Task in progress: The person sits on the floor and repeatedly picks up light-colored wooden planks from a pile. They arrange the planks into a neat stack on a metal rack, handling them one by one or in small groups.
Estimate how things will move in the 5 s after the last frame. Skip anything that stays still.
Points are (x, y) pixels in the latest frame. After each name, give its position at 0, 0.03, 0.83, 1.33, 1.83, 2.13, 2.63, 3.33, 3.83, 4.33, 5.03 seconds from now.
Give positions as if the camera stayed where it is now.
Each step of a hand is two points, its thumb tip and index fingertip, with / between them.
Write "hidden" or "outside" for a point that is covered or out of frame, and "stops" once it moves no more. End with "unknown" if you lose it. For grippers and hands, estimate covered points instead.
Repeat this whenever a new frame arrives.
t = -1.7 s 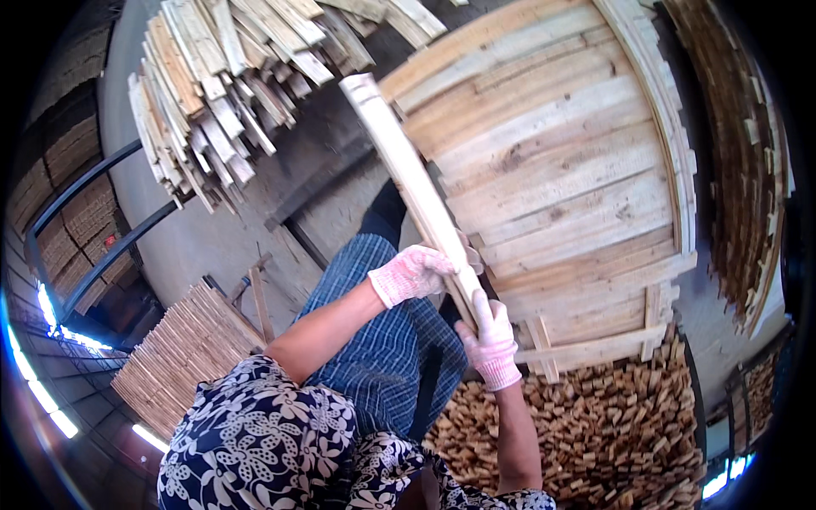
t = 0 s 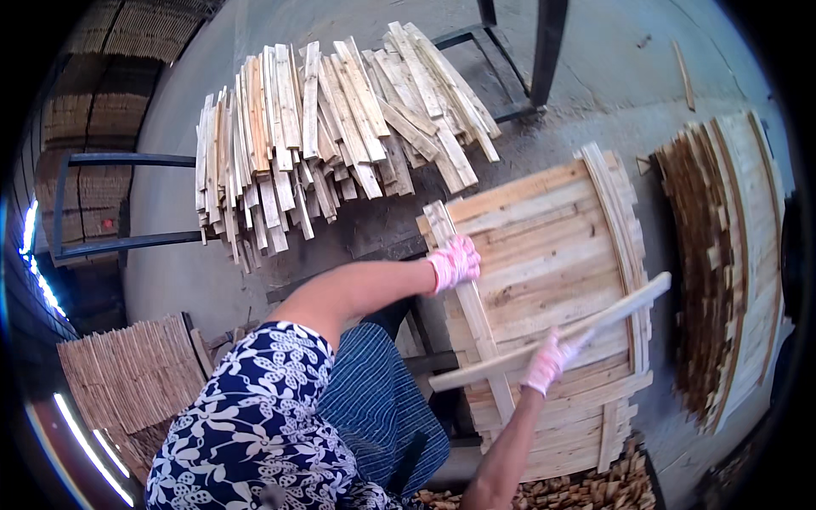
pale wooden slat: (471, 306) (475, 307) (485, 347) stops
long narrow wooden plank: (555, 337) (556, 336) (572, 392) stops
bundle of light wooden planks: (427, 108) (427, 108) (427, 108) (423, 111) (418, 106) (432, 106) (442, 110) (422, 124) (383, 159) (361, 174) (550, 300)
left hand: (463, 277)/(466, 273) (466, 279)/(467, 274) (430, 141)/(402, 156) (399, 139)/(392, 142) (404, 113)/(386, 123) (432, 108)/(400, 106) (430, 110)/(408, 107) (409, 108)/(394, 117) (353, 153)/(364, 160) (308, 235)/(312, 226) (486, 304)/(500, 252)
right hand: (556, 338)/(590, 339) (551, 327)/(584, 329) (431, 112)/(450, 100) (454, 187)/(478, 159) (437, 160)/(454, 130) (454, 127)/(461, 114) (451, 106)/(471, 113) (423, 119)/(432, 129) (404, 152)/(402, 164) (374, 187)/(370, 198) (522, 341)/(525, 346)

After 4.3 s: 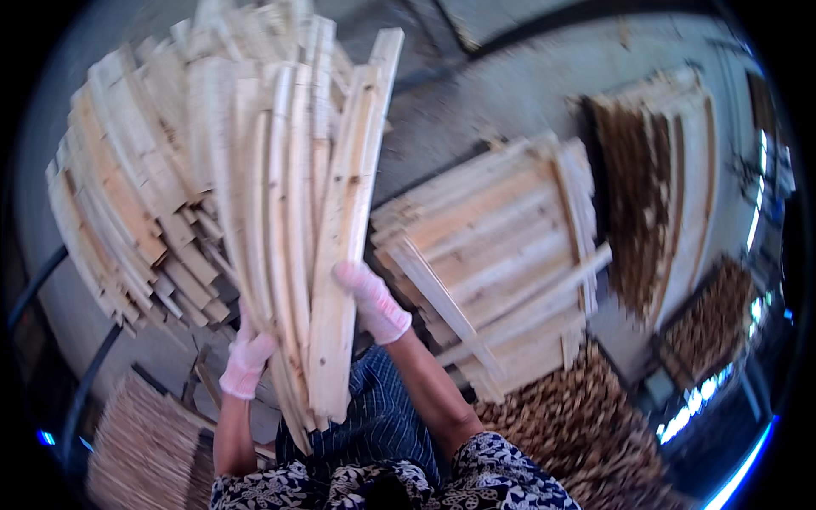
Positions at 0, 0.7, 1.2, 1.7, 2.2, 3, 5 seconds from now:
bundle of light wooden planks: (296, 223) (525, 294) (514, 288) (510, 288) (530, 296) (525, 312) (525, 312)
few light wooden planks: hidden hidden (531, 309) (535, 309) (535, 320) (530, 359) (539, 376)
light wooden plank: hidden hidden (470, 232) (455, 224) (489, 240) (494, 258) (541, 340)
left hand: (272, 327)/(253, 290) (463, 308)/(467, 256) (451, 283)/(427, 237) (425, 277)/(416, 235) (460, 283)/(455, 239) (473, 299)/(463, 262) (498, 382)/(509, 360)
right hand: (341, 265)/(323, 255) (498, 324)/(493, 317) (488, 339)/(512, 340) (508, 319)/(529, 314) (458, 301)/(500, 304) (500, 368)/(522, 366) (529, 379)/(547, 382)

